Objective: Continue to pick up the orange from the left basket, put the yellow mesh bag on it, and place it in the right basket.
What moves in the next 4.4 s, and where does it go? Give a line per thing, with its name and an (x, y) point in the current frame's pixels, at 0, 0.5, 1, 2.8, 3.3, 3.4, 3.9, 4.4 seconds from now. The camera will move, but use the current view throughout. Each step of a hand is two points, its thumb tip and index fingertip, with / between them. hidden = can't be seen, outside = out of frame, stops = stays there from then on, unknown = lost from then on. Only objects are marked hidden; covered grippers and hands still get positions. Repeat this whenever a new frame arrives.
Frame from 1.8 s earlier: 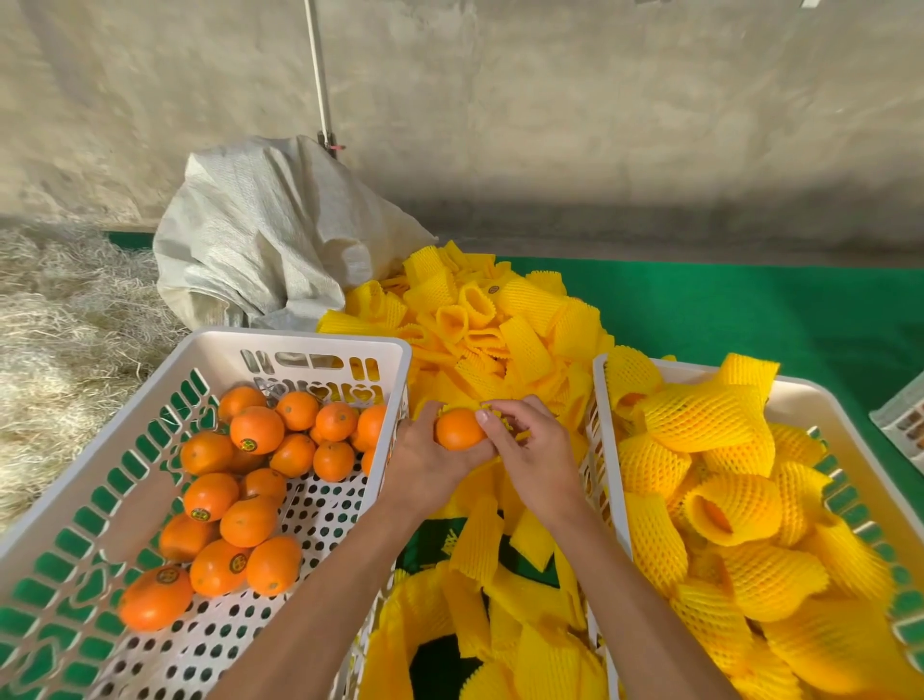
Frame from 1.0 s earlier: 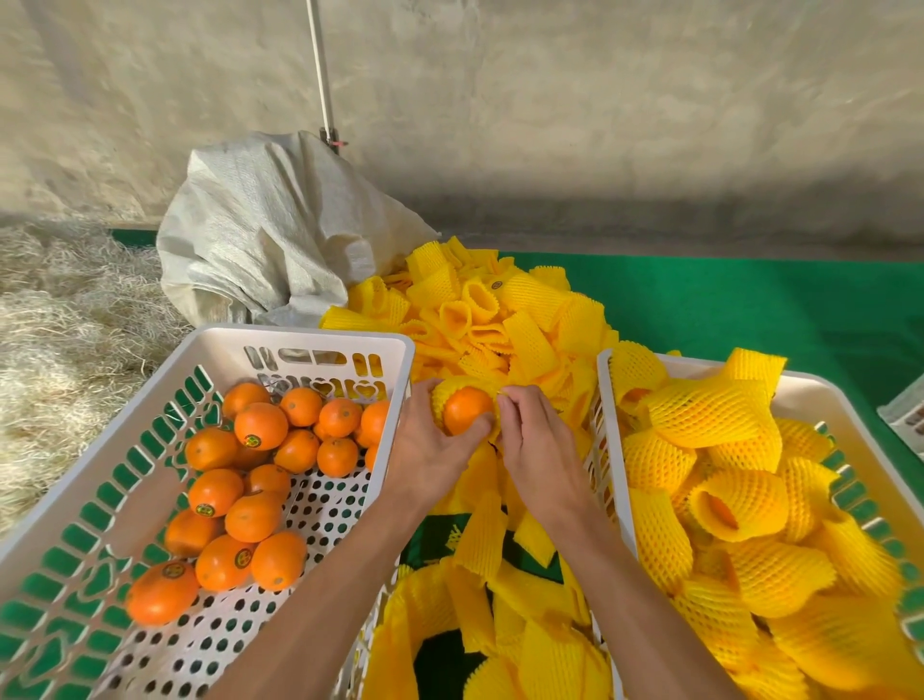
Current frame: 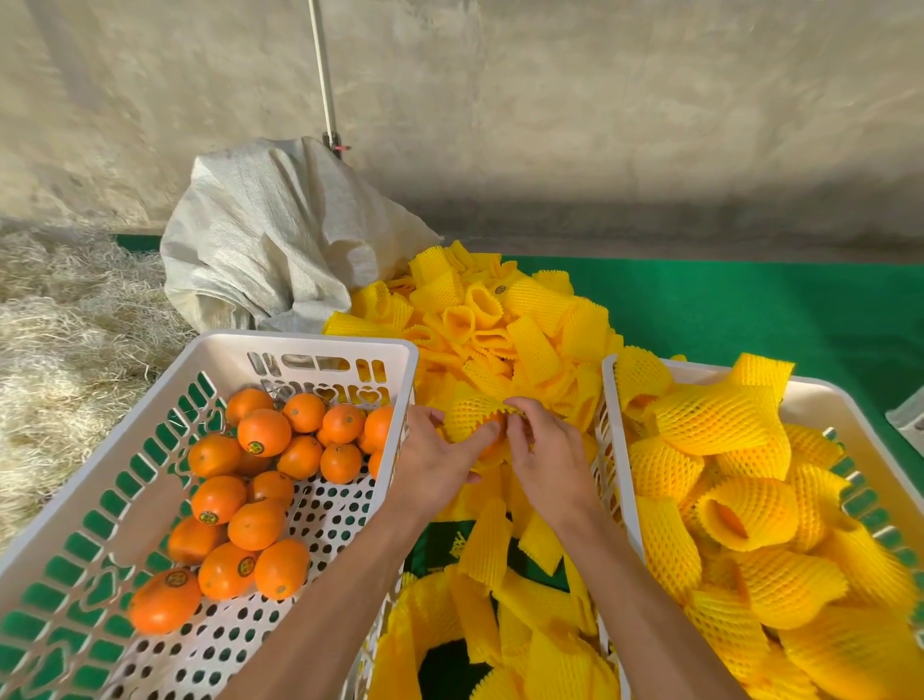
orange: (471, 423) (471, 411) (475, 419) (727, 486) (748, 560) (745, 569) (740, 590) (740, 590)
yellow foam mesh sleeve: (472, 414) (465, 396) (474, 407) (726, 481) (748, 556) (744, 569) (743, 580) (743, 580)
orange: (257, 524) (257, 524) (257, 524) (257, 524) (257, 524) (257, 524) (257, 524) (282, 503)
left hand: (496, 416)/(444, 412) (477, 402)/(431, 381) (494, 418)/(452, 407) (756, 515)/(728, 432) (781, 614)/(747, 510) (759, 592)/(720, 498) (433, 419)/(432, 399) (314, 563)/(317, 519)
right hand: (513, 415)/(506, 398) (492, 429)/(501, 396) (507, 417)/(504, 397) unknown

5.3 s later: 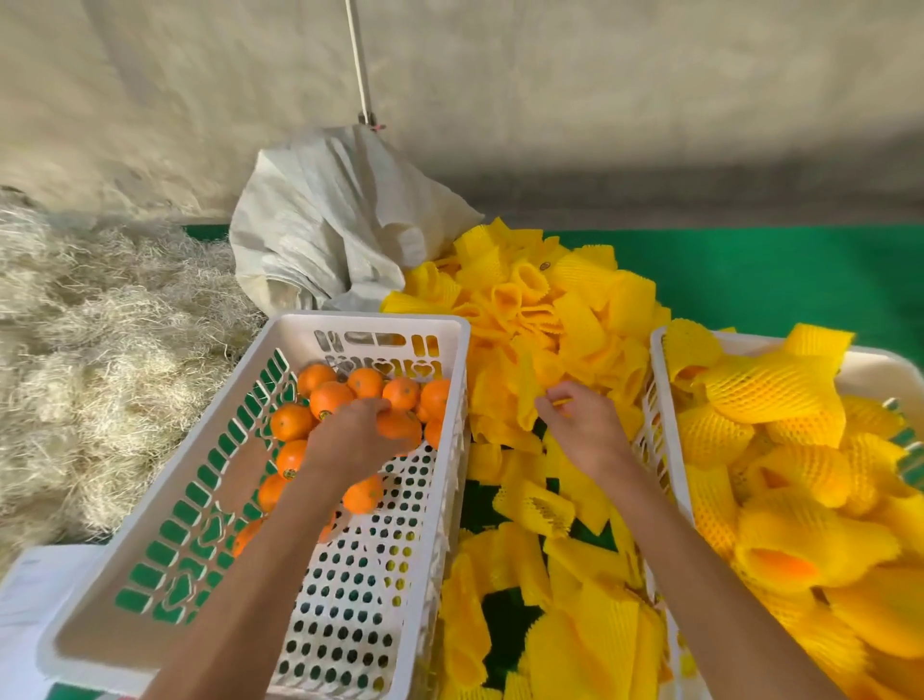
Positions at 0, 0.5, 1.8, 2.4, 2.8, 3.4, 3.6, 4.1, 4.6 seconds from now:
orange: (397, 430) (550, 371) (533, 385) (525, 387) (538, 391) (506, 359) stops
yellow foam mesh sleeve: (528, 387) (580, 379) (558, 389) (550, 390) (552, 393) (555, 400) (542, 407) (533, 467) (521, 467)
left hand: (407, 441)/(392, 421) (562, 372)/(552, 370) (533, 355)/(523, 372) (555, 370)/(524, 379) (549, 369)/(532, 378) (484, 337)/(500, 358) (476, 333)/(484, 341) (474, 336)/(491, 345) (483, 337)/(491, 343)
right hand: (539, 398)/(542, 401) (574, 375)/(573, 383) (572, 368)/(562, 375) (568, 374)/(560, 364) (569, 370)/(562, 362) (588, 390)/(584, 385) (579, 402)/(575, 391) (566, 467)/(562, 474) (508, 486)/(532, 454)

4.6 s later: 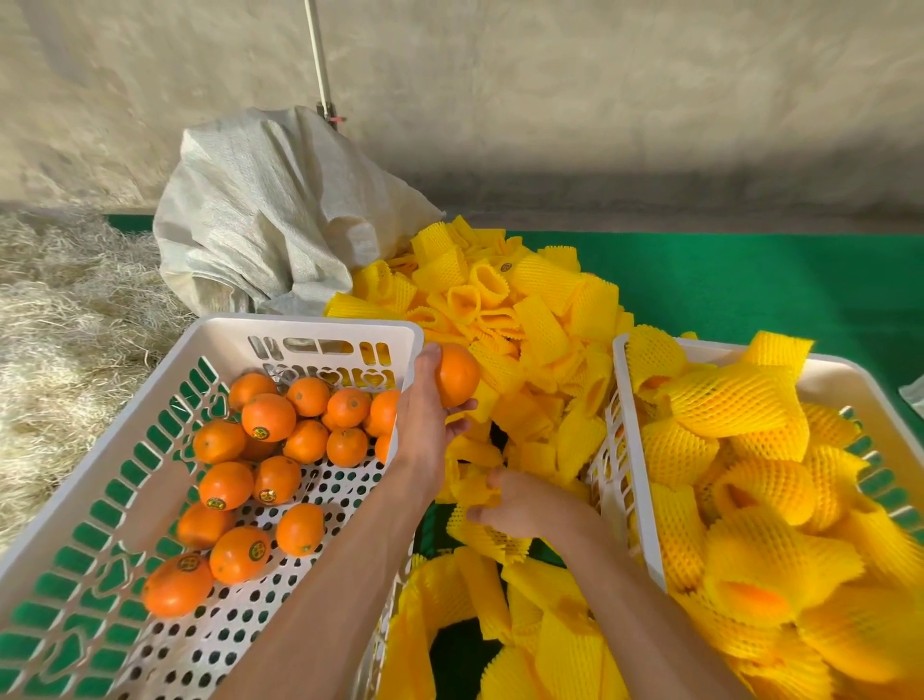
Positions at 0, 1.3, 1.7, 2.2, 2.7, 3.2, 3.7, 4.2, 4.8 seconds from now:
orange: (453, 374) (473, 369) (467, 369) (464, 370) (498, 379) (502, 394) (502, 417) (488, 407) (482, 396)
yellow foam mesh sleeve: (476, 488) (666, 289) (647, 320) stops
flattened yellow foam mesh sleeve: (488, 534) (681, 284) (721, 338) stops
yellow foam mesh sleeve: hidden hidden hidden (578, 374) (539, 406) (518, 428) (521, 412) (491, 386) (487, 381)
left hand: (433, 345)/(443, 351) (481, 360)/(471, 340) (477, 358)/(462, 341) (472, 356)/(459, 347) (493, 364)/(494, 361) (500, 375)/(492, 379) (526, 395)/(487, 415) (491, 377)/(477, 380) (505, 376)/(456, 374)
right hand: (463, 509)/(491, 470) (672, 311)/(703, 277) (591, 355)/(597, 327) (582, 369)/(582, 362) (532, 404)/(546, 405) (506, 411)/(502, 415) (540, 380)/(537, 386) (505, 389)/(513, 368) (521, 392)/(523, 391)

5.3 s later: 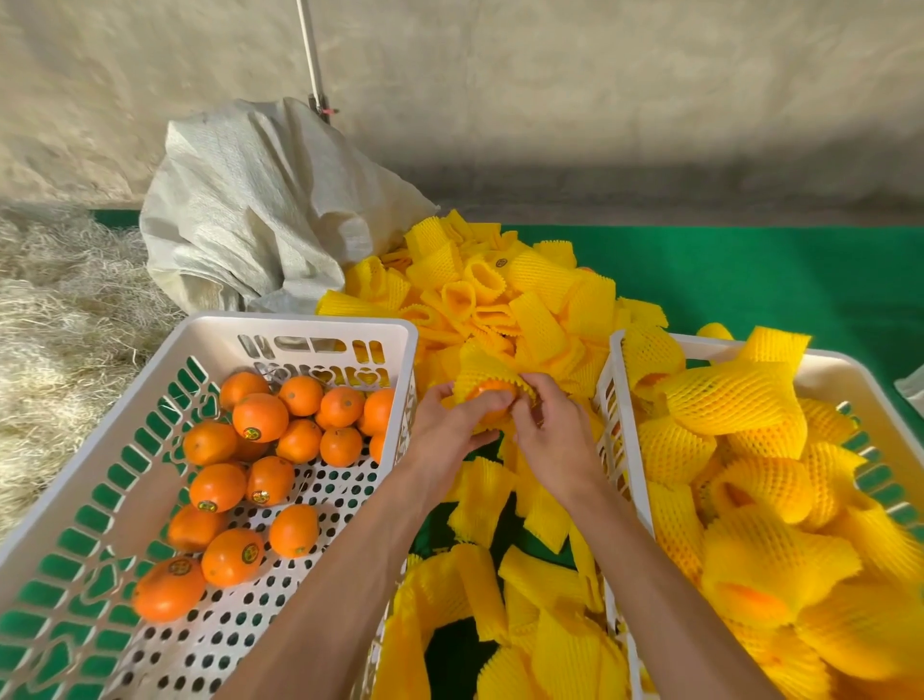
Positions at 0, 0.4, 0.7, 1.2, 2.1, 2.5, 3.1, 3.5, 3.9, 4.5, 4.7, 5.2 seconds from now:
orange: (491, 397) (473, 381) (467, 377) (485, 381) (562, 377) (678, 419) (736, 464) stops
yellow foam mesh sleeve: (488, 377) (476, 376) (466, 373) (480, 372) (562, 374) (678, 415) (739, 466) stops
orange: (293, 530) (293, 530) (293, 530) (293, 530) (293, 530) (293, 530) (293, 530) (293, 530) (288, 545) (344, 427) (401, 423) (448, 515)
yellow foam mesh sleeve: (481, 501) (481, 501) (481, 501) (481, 501) (481, 501) (481, 501) (481, 501) (481, 501) (470, 510) (477, 469) (490, 452) (495, 509)
left hand: (512, 394)/(474, 381) (477, 359)/(455, 371) (458, 357)/(462, 371) (497, 377)/(484, 371) (553, 402)/(536, 350) (719, 452)/(693, 378) (529, 422)/(531, 399) (347, 478)/(342, 458) (295, 541)/(301, 506) (365, 427)/(332, 383) (416, 418)/(376, 355) (506, 537)/(466, 454)
right hand: (517, 394)/(515, 373) (503, 405)/(507, 384) (506, 384)/(509, 382) (514, 397)/(507, 399) (596, 385)/(588, 357) unknown

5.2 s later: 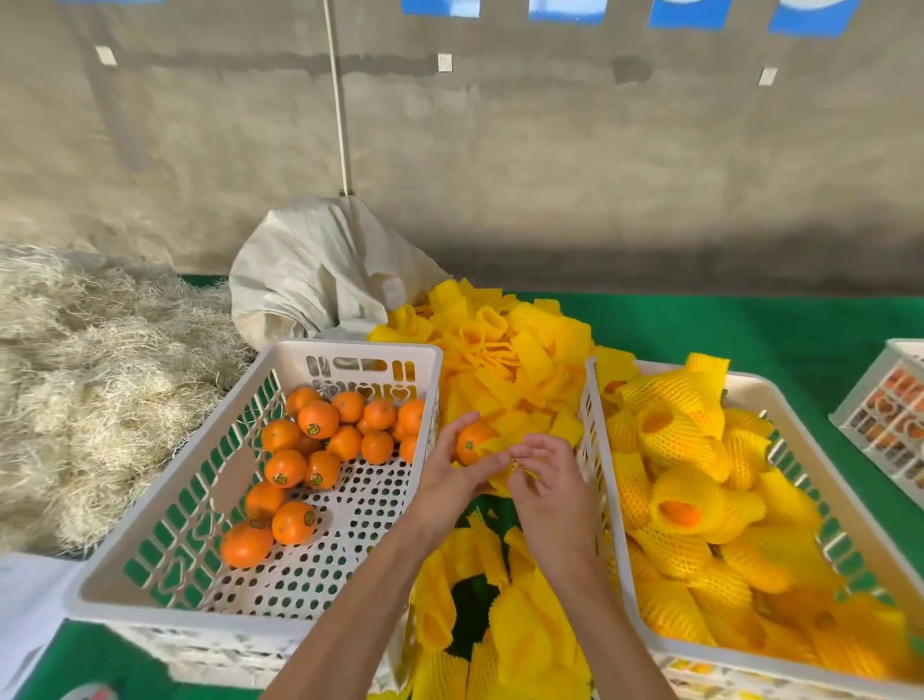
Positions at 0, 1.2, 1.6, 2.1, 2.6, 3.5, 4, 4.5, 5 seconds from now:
orange: (475, 443) (532, 489) (524, 478) (485, 459) (513, 453) (506, 482) (614, 474) hidden hidden
yellow foam mesh sleeve: (505, 440) (532, 489) (524, 476) (487, 458) (513, 451) (506, 482) (614, 474) hidden hidden
left hand: (512, 455)/(485, 413) (499, 468)/(517, 476) (503, 460)/(507, 479) (475, 445)/(498, 445) (502, 446)/(483, 435) (474, 444)/(478, 429) (490, 437)/(496, 439) (500, 437)/(508, 443) (422, 428)/(433, 435)
right hand: (512, 464)/(521, 440) (564, 464)/(562, 465) (555, 480)/(536, 477) (529, 458)/(536, 443) (519, 444)/(553, 435) (488, 488)/(539, 462) (595, 473)/(650, 462) (683, 529)/(721, 514) (457, 475)/(468, 450)

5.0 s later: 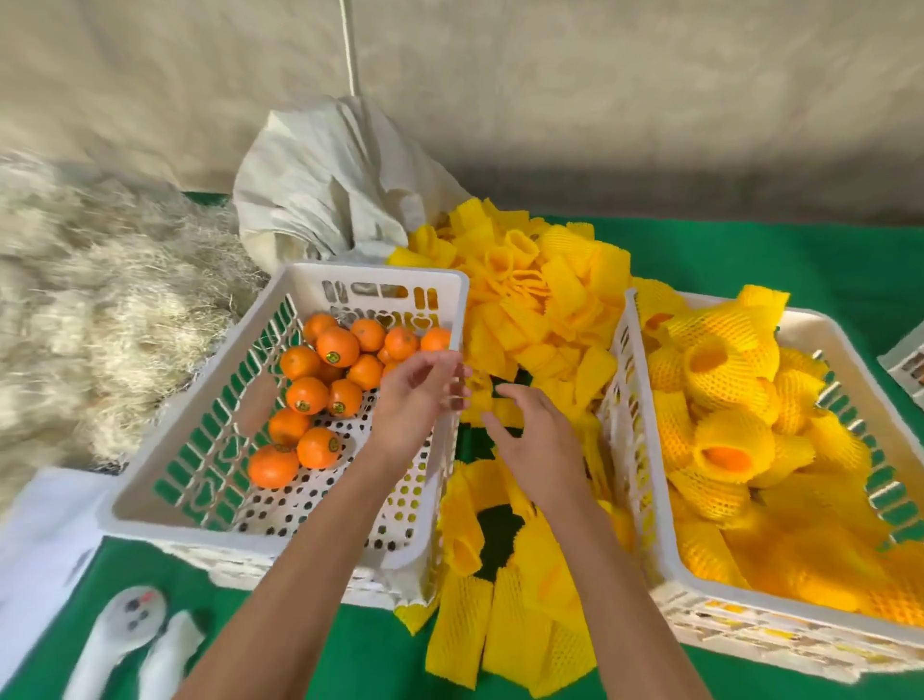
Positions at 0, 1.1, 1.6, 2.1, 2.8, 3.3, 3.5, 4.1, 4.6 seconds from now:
orange with a sticker: (319, 447) (375, 352) (527, 399) (534, 436) (561, 434) (558, 429) (556, 429) (535, 407) (561, 413)
yellow foam mesh sleeve: hidden hidden hidden (562, 491) (545, 464) (549, 460) (561, 451) (533, 398) (559, 408)
left hand: (450, 361)/(461, 368) (396, 355)/(365, 352) (550, 386)/(495, 412) (562, 450)/(512, 423) (564, 412)/(567, 405) (561, 417)/(566, 417) (572, 421)/(567, 407) (513, 407)/(492, 359) (513, 421)/(537, 362)
right hand: (486, 410)/(497, 385) (411, 343)/(411, 343) (560, 386)/(549, 384) (552, 515)/(529, 496) (558, 447)/(566, 449) (561, 424)/(548, 424) (595, 410)/(583, 422) (533, 410)/(534, 426) (550, 406)/(564, 386)

